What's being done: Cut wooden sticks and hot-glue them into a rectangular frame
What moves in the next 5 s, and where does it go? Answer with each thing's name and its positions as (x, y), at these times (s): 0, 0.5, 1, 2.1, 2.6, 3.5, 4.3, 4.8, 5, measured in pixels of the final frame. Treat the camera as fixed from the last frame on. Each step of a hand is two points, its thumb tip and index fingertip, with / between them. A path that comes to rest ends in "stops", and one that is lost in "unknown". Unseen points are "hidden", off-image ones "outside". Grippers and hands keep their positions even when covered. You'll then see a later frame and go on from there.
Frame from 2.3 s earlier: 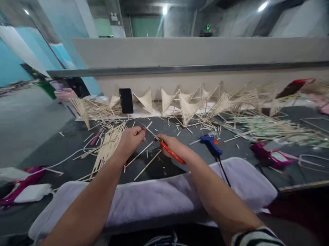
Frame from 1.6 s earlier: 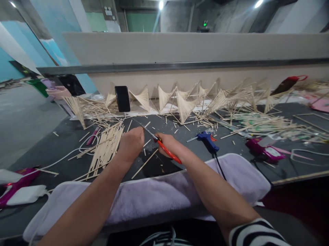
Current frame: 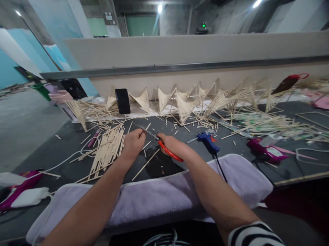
red and yellow scissors: (163, 146) (162, 145) (166, 141) (171, 138) (167, 140) (166, 139) (167, 139) (171, 137) (173, 137)
long wooden stick: (141, 136) (140, 136) (137, 138) (126, 139) (125, 140) hidden hidden hidden hidden
left hand: (145, 134)/(145, 139) (144, 134)/(145, 140) (143, 132)/(144, 133) (134, 126)/(135, 129) (126, 139)/(125, 143) (125, 133)/(125, 134) (126, 134)/(125, 135) (124, 139)/(122, 138) (123, 138)/(120, 139)
right hand: (162, 144)/(156, 140) (159, 143)/(155, 140) (163, 139)/(158, 135) (167, 138)/(163, 132) (169, 138)/(168, 132) (166, 138)/(164, 130) (164, 139)/(163, 130) (170, 138)/(171, 128) (170, 139)/(173, 128)

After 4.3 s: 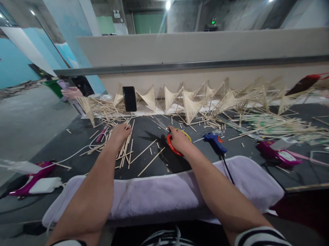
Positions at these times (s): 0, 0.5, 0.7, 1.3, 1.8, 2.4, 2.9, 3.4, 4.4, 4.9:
red and yellow scissors: (173, 137) (177, 136) (179, 136) stops
long wooden stick: hidden hidden hidden (142, 131) (133, 140) (135, 138) (148, 127) (148, 128) (135, 128) (129, 148)
wooden stick: (143, 152) (143, 152) (143, 152) (143, 152) (144, 155) (153, 129) (155, 135) (154, 136) (153, 132) (149, 151)
short wooden stick: (131, 153) (131, 153) (131, 153) (131, 153) (131, 153) (143, 144) (152, 137) (153, 137) (141, 132) (141, 155)
left hand: (132, 131)/(131, 132) (130, 136)/(128, 135) (129, 135)/(126, 135) (141, 136)/(143, 135) (132, 149)/(129, 147) (137, 136)/(134, 138) (155, 133)/(153, 135) (155, 133)/(153, 135) (142, 131)/(141, 133) (120, 144)/(121, 143)
right hand: (170, 137)/(169, 128) (175, 137)/(176, 127) (176, 138)/(179, 127) (159, 144)/(150, 136) (157, 149)/(154, 149) (161, 137)/(158, 136) (152, 139)/(153, 143) (153, 140)/(154, 145) (157, 141)/(156, 144) (163, 151)/(161, 153)

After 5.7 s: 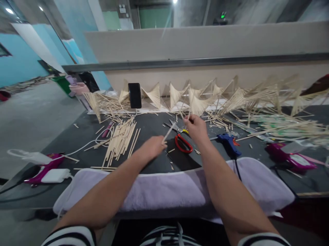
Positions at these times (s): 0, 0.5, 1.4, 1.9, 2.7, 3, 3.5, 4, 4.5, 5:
long wooden stick: (135, 143) (135, 133) (142, 131) (155, 131) (163, 131) (177, 123) (160, 129) (158, 132) (155, 127) (148, 123)
wooden stick: (160, 131) (165, 122) (164, 143) (165, 145) (165, 145) (165, 145) hidden hidden hidden hidden
wooden stick: (183, 120) (176, 124) (166, 142) (167, 144) (167, 144) (167, 144) hidden hidden hidden hidden
short wooden stick: (169, 132) hidden hidden (134, 150) (153, 142) (151, 138) (154, 137) (157, 136) (154, 129) (149, 128)
left hand: (166, 146)/(163, 144) (138, 134)/(136, 135) (146, 134)/(142, 137) (156, 135)/(155, 141) (161, 127)/(168, 129) (156, 124)/(161, 128) (158, 129)/(161, 132) (161, 128)/(163, 132) (161, 129)/(160, 132) (153, 124)/(153, 127)
right hand: (184, 120)/(183, 120) (174, 129)/(173, 131) (168, 148)/(172, 153) (161, 135)/(160, 136) (160, 132)/(160, 135) (176, 121)/(175, 124) (160, 135)/(162, 140) (157, 138)/(159, 142) (156, 138)/(158, 142) (159, 145)/(154, 141)

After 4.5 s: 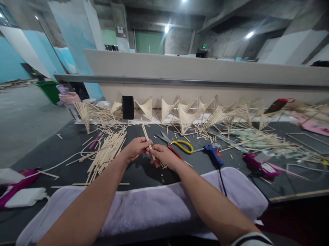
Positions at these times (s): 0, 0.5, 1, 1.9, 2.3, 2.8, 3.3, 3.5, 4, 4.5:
long wooden stick: (148, 139) (141, 136) stops
left hand: (153, 142)/(152, 144) (146, 137)/(145, 139) (148, 137)/(146, 140) stops
right hand: (149, 150)/(150, 154) (151, 157)/(146, 153) (152, 155)/(150, 158) (150, 153)/(148, 158) (149, 152)/(149, 159) (150, 154)/(148, 157) (150, 154)/(147, 155) (150, 152)/(147, 156) (150, 153)/(147, 157) (151, 156)/(149, 158)

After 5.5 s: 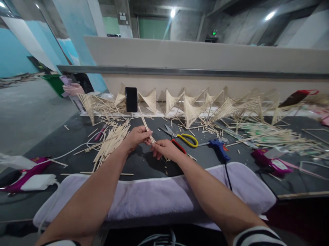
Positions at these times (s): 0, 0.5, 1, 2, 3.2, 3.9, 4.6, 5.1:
red and yellow scissors: (179, 139) (179, 139) (179, 139) (175, 130) (166, 142) stops
long wooden stick: (147, 127) (142, 130) (138, 128) (136, 128) (140, 130) (143, 130) stops
short wooden stick: (148, 132) (143, 134) (140, 134) (138, 136) hidden hidden hidden hidden
left hand: (154, 133)/(152, 134) (138, 119)/(144, 119) (133, 116)/(136, 118) (135, 116)/(136, 119) (147, 125)/(149, 127) (146, 130)/(147, 126) (147, 129)/(147, 127) (147, 129)/(148, 129)
right hand: (151, 145)/(152, 151) (150, 150)/(151, 156) (154, 145)/(152, 149) (176, 128)/(177, 122) (160, 142)/(156, 135) (159, 143)/(155, 137) (163, 144)/(156, 136) (163, 145)/(157, 136)

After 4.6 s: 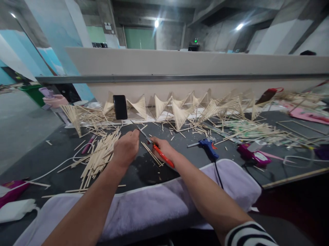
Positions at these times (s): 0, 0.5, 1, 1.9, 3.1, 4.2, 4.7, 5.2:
long wooden stick: (133, 138) (134, 138) (133, 139) (132, 144) (133, 147) (132, 146) (135, 141) (138, 140)
left hand: (137, 137)/(137, 135) (137, 136)/(138, 137) (137, 140)/(141, 138) stops

